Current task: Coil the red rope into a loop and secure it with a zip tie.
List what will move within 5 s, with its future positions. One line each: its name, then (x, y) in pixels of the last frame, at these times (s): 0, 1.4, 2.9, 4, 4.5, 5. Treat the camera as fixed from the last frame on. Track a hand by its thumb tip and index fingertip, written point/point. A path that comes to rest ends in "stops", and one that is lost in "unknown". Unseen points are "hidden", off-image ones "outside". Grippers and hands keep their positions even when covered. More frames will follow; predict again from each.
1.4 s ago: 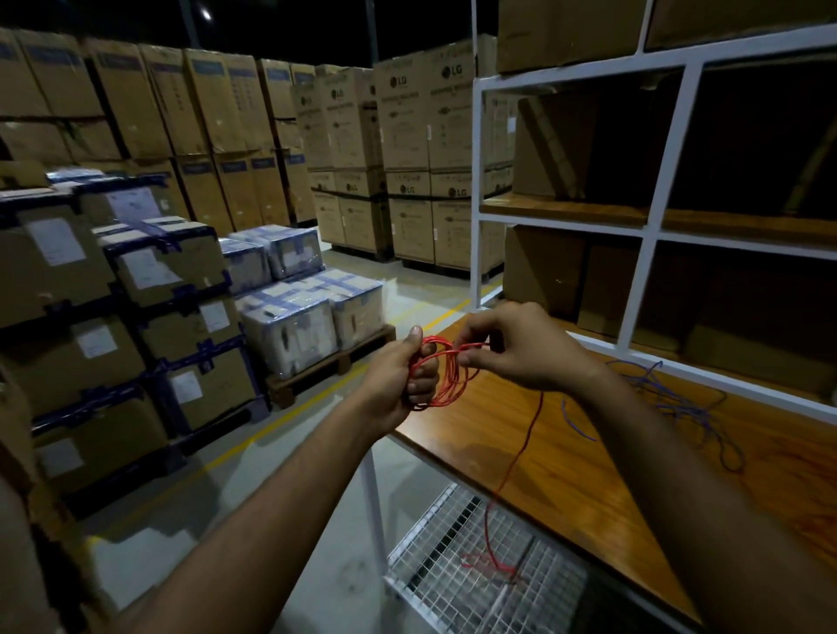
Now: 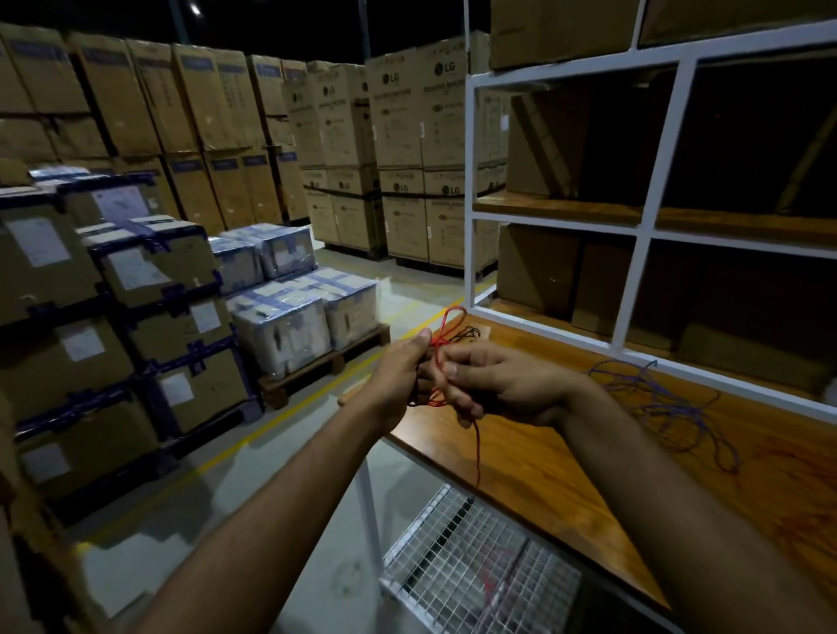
red rope: (446, 356) (441, 372) (446, 377) (408, 341) (409, 354) (417, 357)
left hand: (427, 330)/(439, 364) (413, 325)/(418, 355) (420, 332)/(422, 357) (375, 300)/(380, 328) (378, 314)/(379, 345) (382, 313)/(388, 341)
right hand: (439, 368)/(435, 386) (453, 335)/(464, 332) (466, 366)/(452, 371) (465, 420)/(462, 418) (540, 371)/(529, 374) (437, 429)/(423, 439)

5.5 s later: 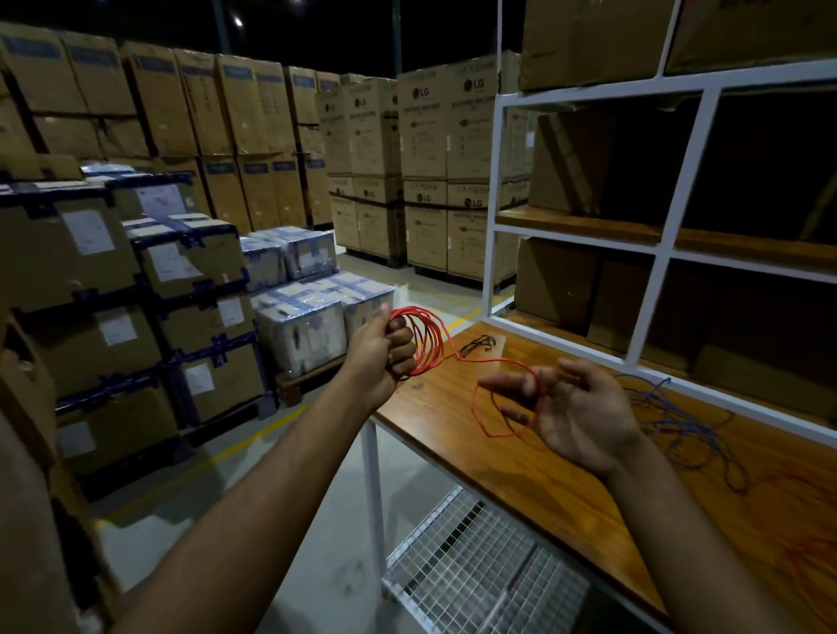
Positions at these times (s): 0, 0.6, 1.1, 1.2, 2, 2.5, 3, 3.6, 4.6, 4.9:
red rope: (424, 341) (440, 347) (449, 371) (452, 370) (457, 397) (437, 338) (453, 373) (473, 387) (433, 365) (441, 358)
left hand: (389, 304)/(395, 329) (408, 312)/(416, 334) (429, 330)/(435, 357) (427, 330)/(432, 356) (443, 345)/(443, 375) (410, 304)/(415, 320) (437, 335)/(443, 356) (456, 346)/(454, 369) (410, 323)/(406, 349) (413, 322)/(415, 342)
right hand: (548, 365)/(529, 390) (488, 433)/(474, 435) (458, 372)/(464, 371) (467, 395)/(468, 397) (516, 349)/(503, 356) (480, 421)/(468, 424) (460, 370)/(475, 369) (503, 318)/(499, 336) (502, 395)/(487, 396) (459, 421)/(449, 408)

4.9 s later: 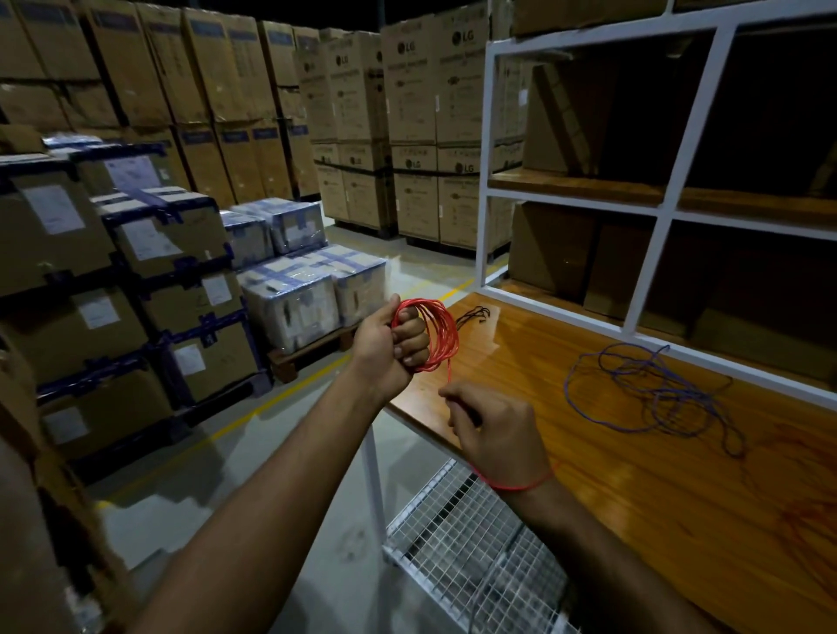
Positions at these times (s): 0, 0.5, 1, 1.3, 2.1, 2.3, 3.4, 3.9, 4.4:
red rope: (432, 335) (454, 349) (449, 380) (460, 410) (425, 414) (431, 419) (594, 463) (497, 398) (454, 358)
left hand: (400, 297)/(404, 319) (420, 321)/(428, 346) (422, 353)/(435, 372) (428, 365)/(440, 394) (416, 365)/(406, 391) (429, 368)/(416, 395) (575, 413)/(580, 443) (479, 366)/(486, 387) (434, 337)/(435, 347)
right hand: (453, 401)/(441, 388) (435, 393)/(435, 387) (442, 376)/(447, 325) (461, 334)/(453, 328) (432, 400)/(424, 368) (441, 405)/(432, 409) (602, 418)/(618, 452) (497, 363)/(507, 383) (463, 332)/(455, 344)

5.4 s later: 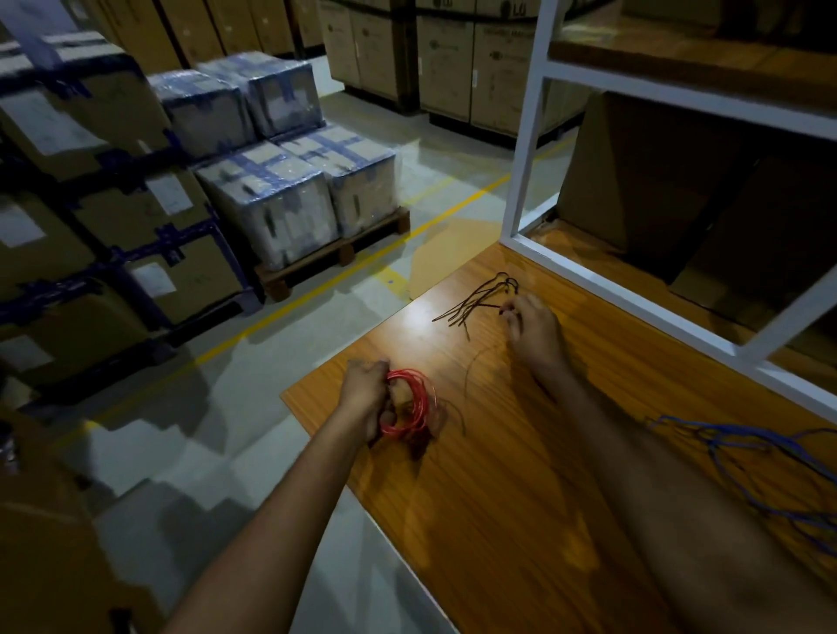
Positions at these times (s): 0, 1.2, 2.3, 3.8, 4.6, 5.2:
red rope: (409, 403) (403, 519) (394, 581) (408, 595) (406, 597) (403, 606)
black zip tie: hidden (401, 424) (368, 503) (381, 522) (377, 519) (372, 529)
left hand: (387, 360)/(394, 372) (365, 453)/(358, 495) (360, 509)/(368, 535) (367, 527)/(384, 541) stops
right hand: (510, 314)/(505, 312) (421, 378)/(410, 387) (367, 622)/(355, 565) (409, 527)/(401, 502) (404, 522)/(397, 505) (385, 536)/(383, 526)

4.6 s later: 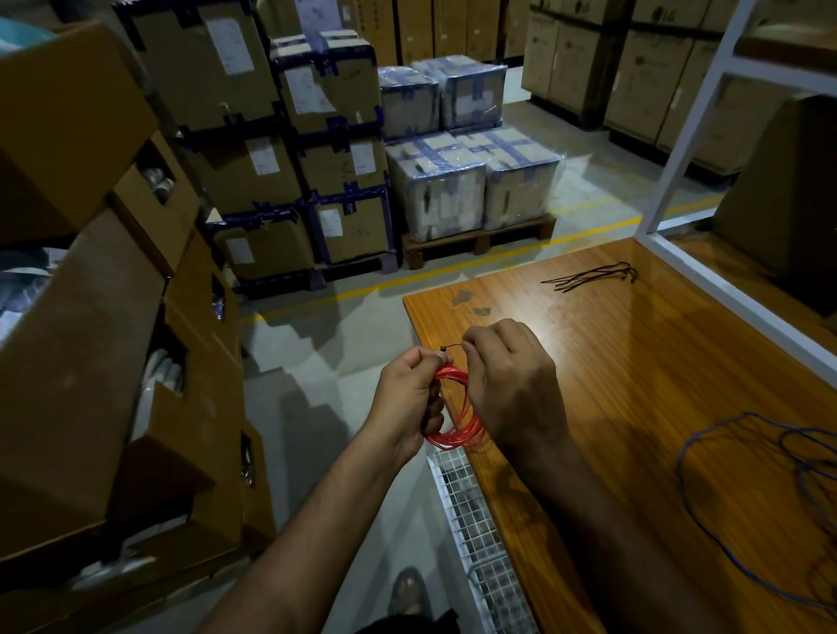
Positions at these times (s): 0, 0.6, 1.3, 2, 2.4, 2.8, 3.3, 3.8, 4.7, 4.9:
red rope: (454, 409) (450, 413) (455, 418) (456, 408) (447, 412) (445, 404) (439, 408) (456, 399) (447, 390) (455, 394)
black zip tie: (452, 345) (446, 353) (449, 359) (445, 322) (439, 307) (430, 300) (416, 316) (470, 326) (500, 340) (497, 326)
left hand: (442, 354)/(451, 365) (442, 354)/(450, 369) (438, 356)/(447, 370) (433, 349)/(437, 370) (419, 354)/(426, 377) (412, 353)/(423, 374) (406, 348)/(417, 362) (421, 344)/(429, 361) (413, 349)/(416, 369) (425, 356)/(454, 376)
right hand: (471, 342)/(469, 340) (454, 357)/(454, 352) (449, 326)/(450, 361) (438, 310)/(450, 328) (432, 290)/(434, 301) (422, 295)/(427, 307) (410, 360)/(412, 346) (444, 361)/(448, 354) (472, 355)/(466, 358) (472, 347)/(469, 354)

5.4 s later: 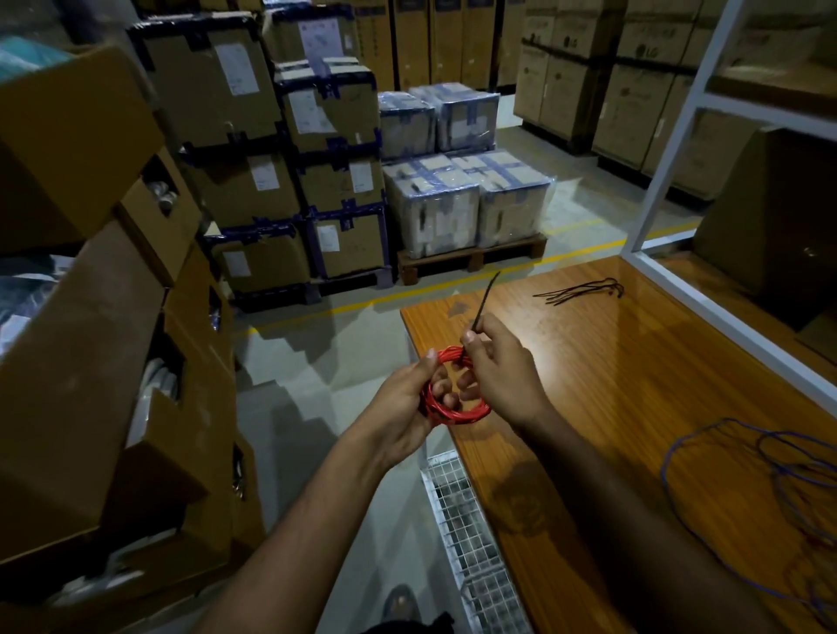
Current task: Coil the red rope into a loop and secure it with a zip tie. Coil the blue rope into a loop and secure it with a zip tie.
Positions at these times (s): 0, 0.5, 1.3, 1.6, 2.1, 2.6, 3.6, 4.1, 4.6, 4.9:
red rope: (455, 386) (447, 382) (460, 383) (474, 378) (523, 380) (600, 360) (627, 363) stops
black zip tie: (480, 311) (467, 303) (455, 298) (473, 297) (527, 287) (652, 302) (673, 339) stops
blue rope: (765, 494) (765, 494) (765, 494) (765, 494) (765, 494) (765, 494) (765, 494) outside outside outside
left hand: (436, 352)/(446, 380) (436, 330)/(459, 374) (443, 340)/(443, 362) (459, 330)/(458, 350) (508, 327)/(511, 350) (594, 325)/(603, 345) (609, 366)/(587, 361) (668, 573)/(683, 555) (616, 553)/(617, 529) (606, 574)/(622, 500)
right hand: (467, 332)/(463, 342) (458, 330)/(461, 337) (453, 329)/(463, 338) (470, 318)/(480, 328) (515, 318)/(520, 327) (612, 332)/(609, 325) (706, 416)/(688, 401) (715, 629)/(704, 602) outside outside

